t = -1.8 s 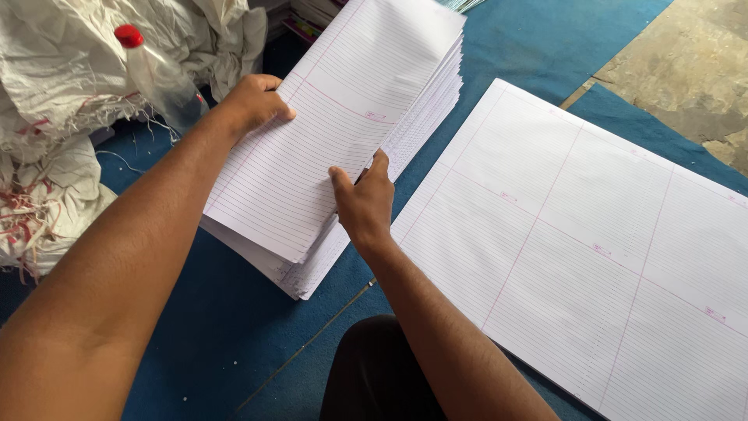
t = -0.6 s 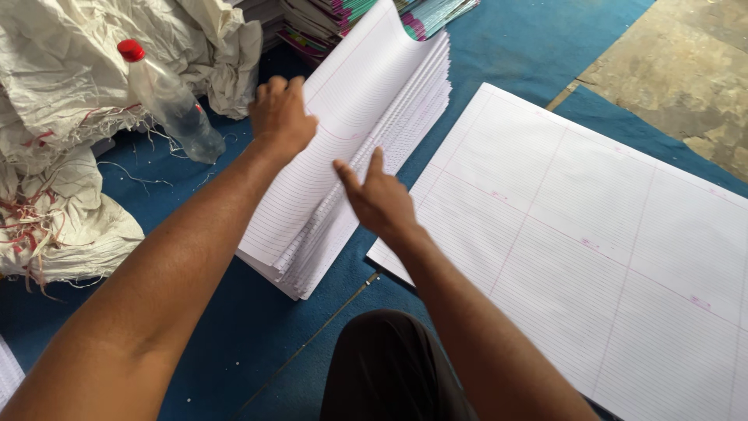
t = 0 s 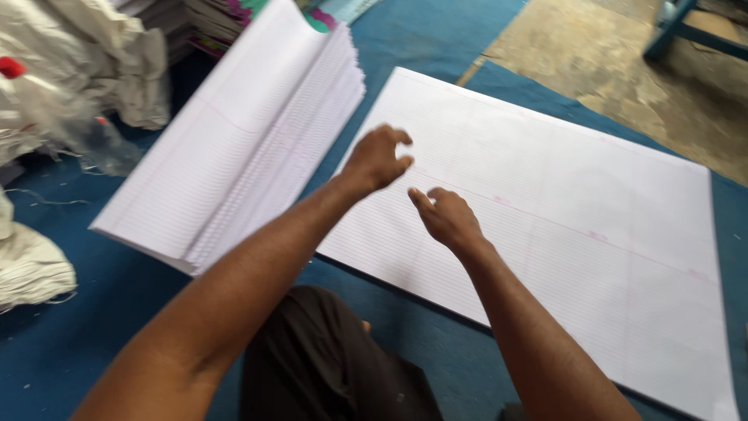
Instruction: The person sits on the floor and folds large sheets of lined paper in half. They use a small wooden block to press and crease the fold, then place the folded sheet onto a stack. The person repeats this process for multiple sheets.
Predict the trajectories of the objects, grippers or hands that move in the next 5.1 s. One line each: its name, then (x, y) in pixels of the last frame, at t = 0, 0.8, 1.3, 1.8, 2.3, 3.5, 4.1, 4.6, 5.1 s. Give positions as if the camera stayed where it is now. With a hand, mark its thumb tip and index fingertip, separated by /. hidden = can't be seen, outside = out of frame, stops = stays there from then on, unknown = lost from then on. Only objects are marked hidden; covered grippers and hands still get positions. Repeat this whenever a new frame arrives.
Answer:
bunch of large lined paper sheets: (540, 216) (540, 216) (540, 216) (540, 216) (555, 215) (534, 208) stops
left hand: (410, 162)/(407, 145) (524, 276)/(530, 269) (612, 313)/(616, 313) (621, 323)/(629, 318) (668, 324)/(658, 308) (642, 212)/(630, 222) (690, 233)/(635, 218) (691, 239)/(640, 218) (675, 250)/(676, 230)
right hand: (412, 193)/(430, 203) (605, 313)/(620, 309) (688, 357)/(705, 365) (696, 357)/(712, 358) (715, 391)/(711, 409) (674, 410)/outside (672, 408)/outside stops

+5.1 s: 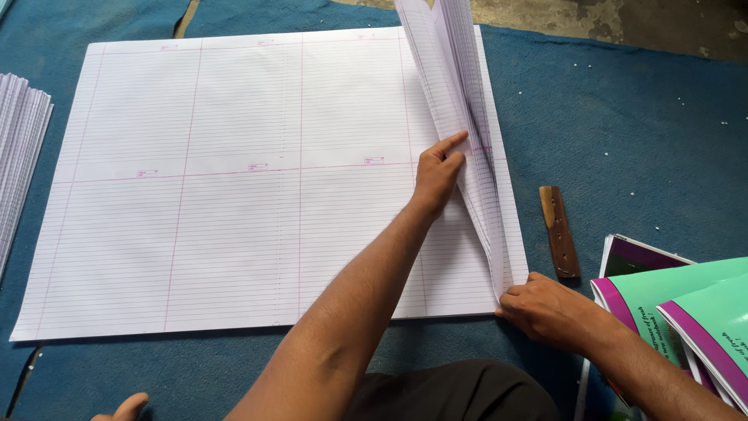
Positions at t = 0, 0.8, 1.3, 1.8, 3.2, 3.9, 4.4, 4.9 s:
left hand: (466, 154)/(468, 130) (465, 155)/(446, 115) (481, 148)/(465, 136) (465, 159)/(443, 119) (460, 146)/(464, 150) (458, 137)/(442, 119) (488, 161)/(477, 174) (384, 156)/(380, 163)
right hand: (496, 317)/(520, 324) (498, 317)/(520, 324) (498, 318)/(520, 322) (497, 318)/(520, 323) (488, 280)/(534, 296) (507, 194)/(502, 207) (497, 185)/(503, 195) (379, 185)/(389, 204)

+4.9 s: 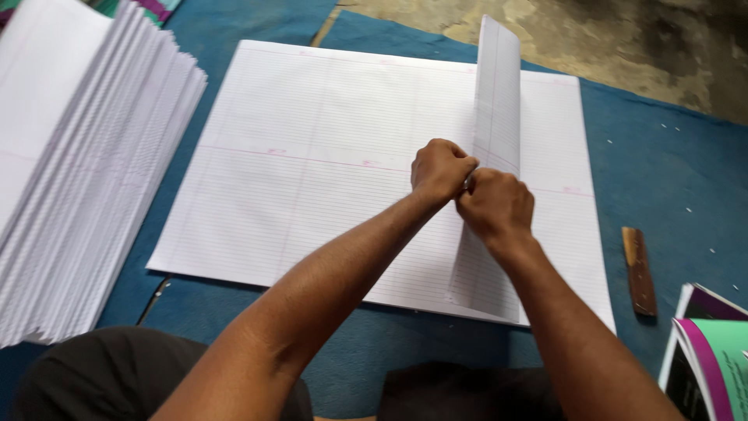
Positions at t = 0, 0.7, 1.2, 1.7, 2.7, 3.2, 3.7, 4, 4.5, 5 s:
bunch of large lined paper sheets: (392, 167) (378, 160) (327, 155) (305, 153) (303, 155) (310, 156) (313, 162) (310, 159) (299, 161) (300, 162)
left hand: (474, 161)/(467, 168) (302, 167)/(302, 170) (240, 158)/(234, 157) (215, 152)/(206, 150) (198, 153)/(196, 155) (235, 144)/(233, 142) (325, 203)/(312, 164) (319, 204)/(318, 163) (316, 190)/(338, 165) (319, 210)/(345, 167)
right hand: (465, 186)/(472, 205) (409, 186)/(444, 156) (370, 185)/(403, 144) (356, 184)/(390, 144) (370, 168)/(393, 139) (368, 171)/(394, 143) (368, 173)/(391, 150) (374, 174)/(393, 154) (507, 216)/(514, 202) (632, 277)/(654, 277)

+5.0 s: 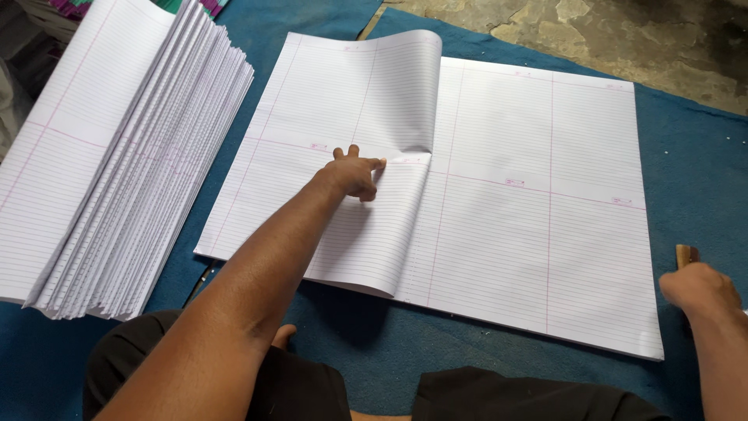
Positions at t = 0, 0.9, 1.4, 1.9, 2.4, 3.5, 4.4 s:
small brown wooden block: (691, 269) (473, 199) (403, 222) (426, 139) (443, 70) (433, 109) (409, 263)
left hand: (357, 200)/(383, 159) (371, 208)/(384, 160) (370, 206)/(382, 155) (368, 205)/(386, 150) (367, 204)/(385, 151) (366, 206)/(383, 151) (372, 204)/(362, 172)
right hand: (674, 282)/(697, 284) (484, 210)/(473, 182) (416, 236)/(403, 215) (439, 154)/(432, 132) (452, 87)/(454, 66) (443, 122)/(437, 102) (426, 268)/(405, 255)

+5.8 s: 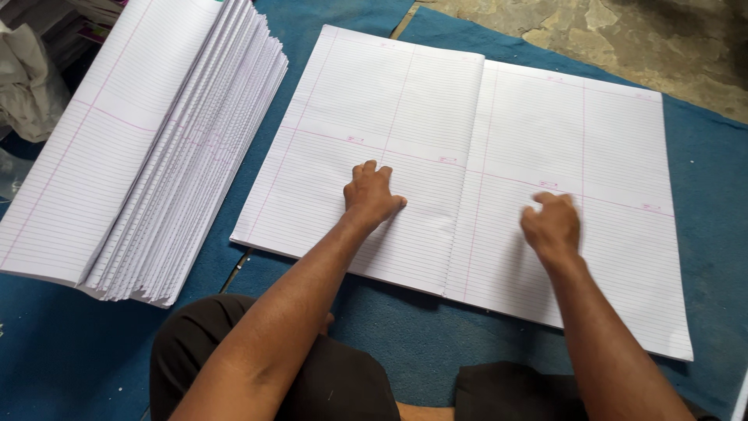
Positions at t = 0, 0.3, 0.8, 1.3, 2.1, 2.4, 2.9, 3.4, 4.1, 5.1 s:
bunch of large lined paper sheets: (374, 149) (377, 147) (377, 150) (419, 163) (413, 160) (398, 154) (380, 151) (378, 149) (385, 156) (378, 147)
left hand: (406, 202)/(386, 172) (388, 178)/(373, 157) (324, 161)/(307, 149) (322, 165)/(317, 168) (323, 155)/(324, 157) (336, 160)/(327, 160) (337, 163)/(328, 160) (334, 159)/(328, 160) (332, 157)/(331, 152) (359, 190)/(379, 144)
right hand: (527, 211)/(535, 198) (463, 185)/(482, 178) (462, 172)/(462, 185) (512, 186)/(516, 198) (443, 181)/(471, 156) (404, 177)/(433, 145) (370, 167)/(397, 141) (367, 167)/(395, 143) (366, 183)/(398, 152) (563, 252)/(591, 239)

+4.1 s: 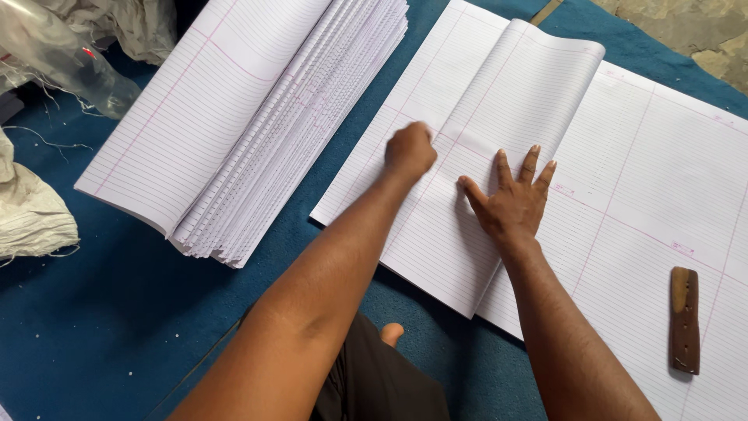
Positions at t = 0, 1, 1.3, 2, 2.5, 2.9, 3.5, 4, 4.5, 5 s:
small brown wooden block: (684, 320) (676, 307) (659, 282) (488, 231) (515, 187) (553, 109) (594, 52) (573, 78) (542, 134) (499, 229)
left hand: (429, 147)/(429, 141) (453, 191)/(486, 144) (455, 192)/(485, 144) (457, 190)/(472, 134) (453, 189)/(481, 122) (446, 188)/(474, 123) (445, 189)/(476, 122) (443, 191)/(473, 122) (448, 184)/(453, 145) (452, 187)/(447, 143)
right hand: (461, 184)/(502, 156) (662, 311)/(700, 305) (640, 287)/(663, 282) (493, 247)/(480, 218) (525, 210)/(511, 182) (557, 136)/(551, 109) (589, 76)/(599, 51) (571, 101)/(576, 70) (538, 154)/(538, 125) (501, 240)/(490, 210)

